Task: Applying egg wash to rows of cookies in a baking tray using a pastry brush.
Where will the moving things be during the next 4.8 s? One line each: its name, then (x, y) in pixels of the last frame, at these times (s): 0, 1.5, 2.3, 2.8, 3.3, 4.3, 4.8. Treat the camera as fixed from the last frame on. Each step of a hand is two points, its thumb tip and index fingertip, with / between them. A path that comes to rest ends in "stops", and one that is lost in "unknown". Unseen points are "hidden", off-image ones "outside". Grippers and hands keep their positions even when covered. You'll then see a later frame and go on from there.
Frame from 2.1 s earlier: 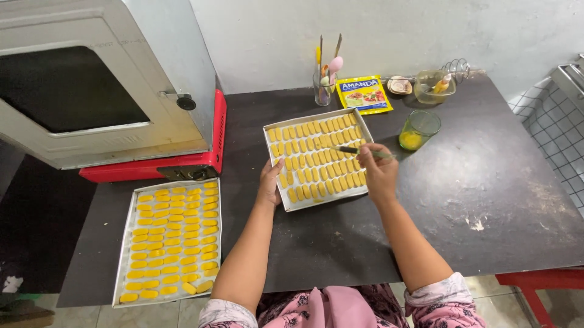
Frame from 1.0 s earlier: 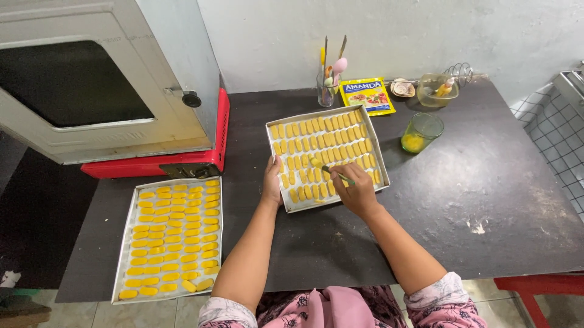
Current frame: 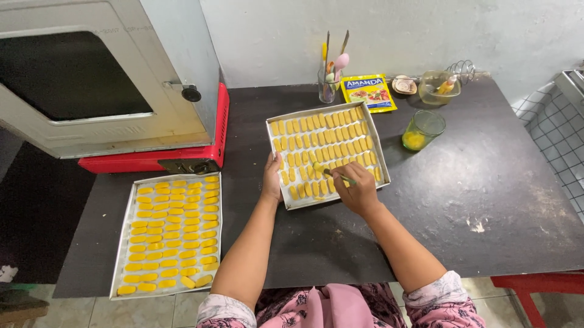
green-handled pastry brush: (334, 175) (335, 169) (344, 161) (336, 167) (342, 164) (385, 144) (453, 132)
right hand: (335, 171)/(331, 175) (336, 168)/(333, 168) (342, 161)/(343, 159) (333, 167)/(335, 167) (341, 162)/(338, 161) (386, 144)/(388, 144) (461, 133)/(460, 132)

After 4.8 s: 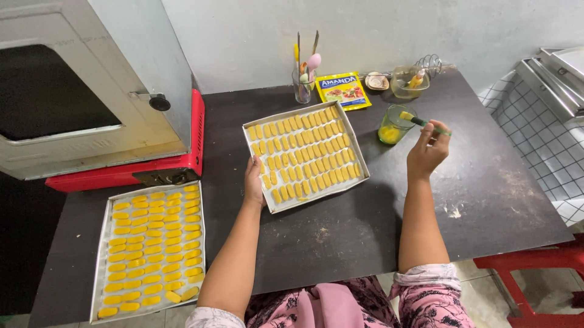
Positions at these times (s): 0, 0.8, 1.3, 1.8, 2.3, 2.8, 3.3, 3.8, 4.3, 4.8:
metal baking tray of cookies: (306, 155) (306, 156) (318, 186) (319, 193) (319, 195) (320, 189) (296, 180) (295, 171) (309, 194) (320, 201)
green-handled pastry brush: (425, 124) (416, 123) (423, 125) (424, 124) (428, 123) (369, 134) (350, 141) (344, 145) (357, 134) (359, 140)
left hand: (257, 154)/(264, 147) (256, 150)/(265, 144) (272, 161)/(280, 155) (275, 169)/(281, 157) (275, 170)/(273, 158) (267, 166)/(273, 153) (207, 168)/(243, 141) (242, 152)/(246, 148) (261, 151)/(279, 151) (273, 156)/(279, 151)
right hand: (432, 124)/(431, 123) (425, 119)/(422, 122) (439, 123)/(435, 130) (434, 125)/(433, 129) (440, 126)/(438, 129) (383, 129)/(381, 131) (365, 136)/(358, 137) (360, 139)/(354, 140) (371, 133)/(368, 129) (373, 133)/(366, 135)

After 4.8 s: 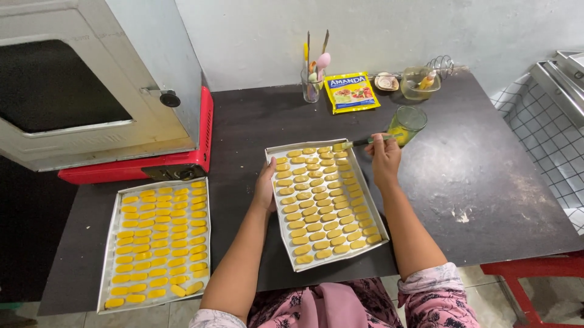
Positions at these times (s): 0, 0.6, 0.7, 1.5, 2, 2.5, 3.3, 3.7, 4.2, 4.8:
green-handled pastry brush: (365, 141) (363, 143) (363, 143) (360, 144) (340, 153) (342, 152) (358, 147) (355, 149) (341, 155) (339, 156)
right hand: (380, 135)/(372, 136) (376, 136)/(371, 139) (374, 137)/(369, 140) (367, 139)/(364, 141) (340, 152)/(340, 152) (346, 150)/(344, 150) (366, 141)/(362, 144) (358, 145)/(357, 146) (342, 153)/(342, 154) (342, 153)/(340, 153)

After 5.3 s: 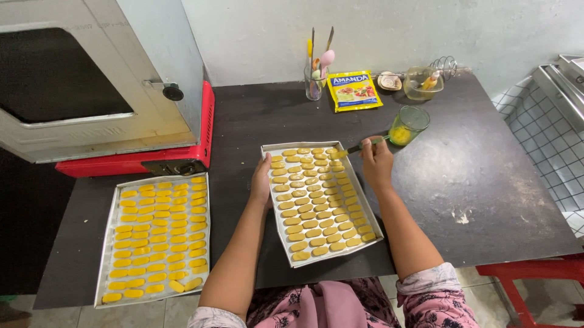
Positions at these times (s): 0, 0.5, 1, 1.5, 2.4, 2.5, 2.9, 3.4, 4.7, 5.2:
green-handled pastry brush: (360, 147) (350, 151) (360, 146) (363, 145) (415, 123) (417, 120) (432, 120) (440, 131) (348, 150) (352, 148)
right hand: (369, 140)/(364, 142) (354, 147)/(354, 149) (363, 142)/(360, 144) (371, 140)/(367, 142) (421, 113)/(421, 117) (424, 113)/(424, 116) (439, 120)/(437, 118) (462, 134)/(453, 136) (349, 145)/(349, 149) (356, 144)/(353, 146)

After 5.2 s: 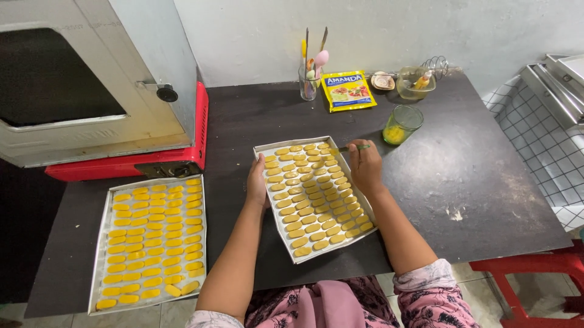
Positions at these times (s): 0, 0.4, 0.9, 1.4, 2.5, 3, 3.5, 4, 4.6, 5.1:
green-handled pastry brush: (349, 149) (341, 153) (345, 153) (351, 149) (341, 154) (355, 151) (355, 151) (343, 156) (338, 160) (338, 160)
right hand: (353, 145)/(349, 146) (343, 148)/(341, 149) (347, 147)/(348, 151) (355, 144)/(352, 146) (345, 149)/(342, 150) (366, 139)/(358, 145) (358, 144)/(356, 148) (346, 151)/(344, 155) (341, 153)/(339, 158) (341, 153)/(340, 157)

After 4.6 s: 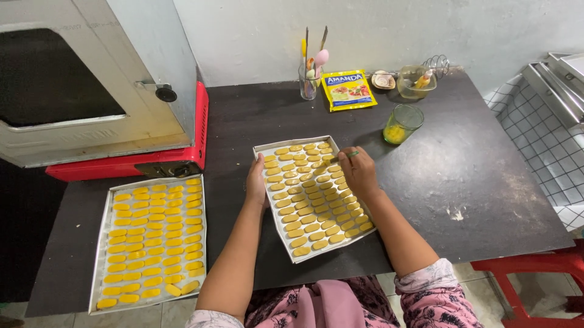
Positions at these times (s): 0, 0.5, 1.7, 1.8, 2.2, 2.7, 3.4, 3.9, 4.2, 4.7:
green-handled pastry brush: (339, 159) (339, 159) (425, 124) (424, 123) (414, 123) (419, 125) (413, 125) (348, 149) (337, 156) (340, 153)
left hand: (261, 154)/(270, 151) (261, 153)/(271, 152) (262, 153)/(270, 152) (262, 153)/(270, 152) (262, 153)/(269, 151) (261, 153)/(270, 151) (251, 152)/(257, 147) stops
right hand: (341, 152)/(339, 157) (341, 152)/(341, 156) (434, 128)/(432, 125) (430, 125)/(428, 122) (419, 116)/(417, 118) (429, 121)/(423, 125) (432, 125)/(426, 125) (349, 145)/(346, 145) (337, 151)/(337, 152) (342, 149)/(341, 149)

